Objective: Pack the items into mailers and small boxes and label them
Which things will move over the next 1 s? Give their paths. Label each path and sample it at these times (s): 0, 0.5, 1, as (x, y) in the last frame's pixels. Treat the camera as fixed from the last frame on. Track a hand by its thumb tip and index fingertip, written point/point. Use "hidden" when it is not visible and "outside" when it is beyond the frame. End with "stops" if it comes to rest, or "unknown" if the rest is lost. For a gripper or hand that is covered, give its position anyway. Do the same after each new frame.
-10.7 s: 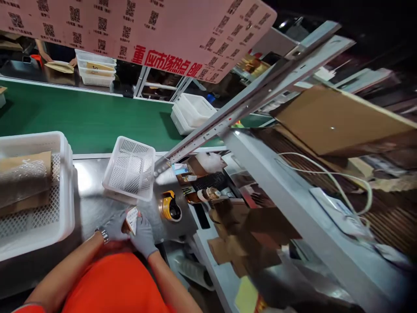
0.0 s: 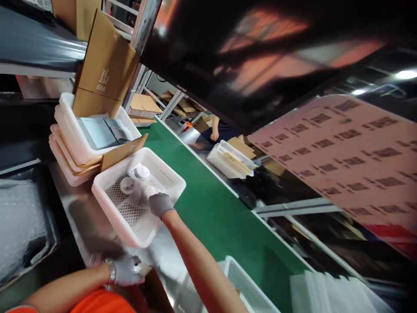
clear bubble wrap pouch: hidden (182, 234) outside

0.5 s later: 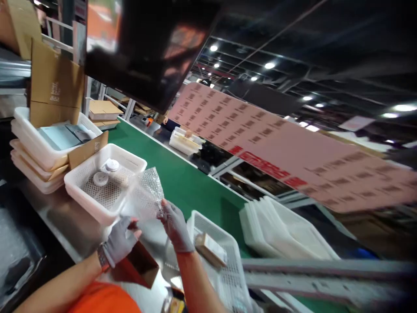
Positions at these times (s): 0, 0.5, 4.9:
clear bubble wrap pouch: (145, 197) (158, 256) outside
round white item: (112, 165) (112, 165) outside
left hand: (137, 230)/(138, 222) (161, 254)/(160, 261) outside
right hand: (163, 199)/(161, 208) (166, 258)/(158, 252) outside

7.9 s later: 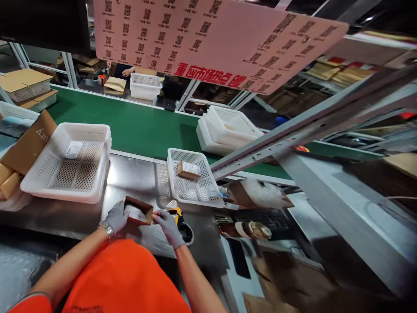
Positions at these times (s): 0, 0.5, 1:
right hand: (152, 212)/(151, 215) (131, 217)/(135, 221) (143, 210)/(141, 199)

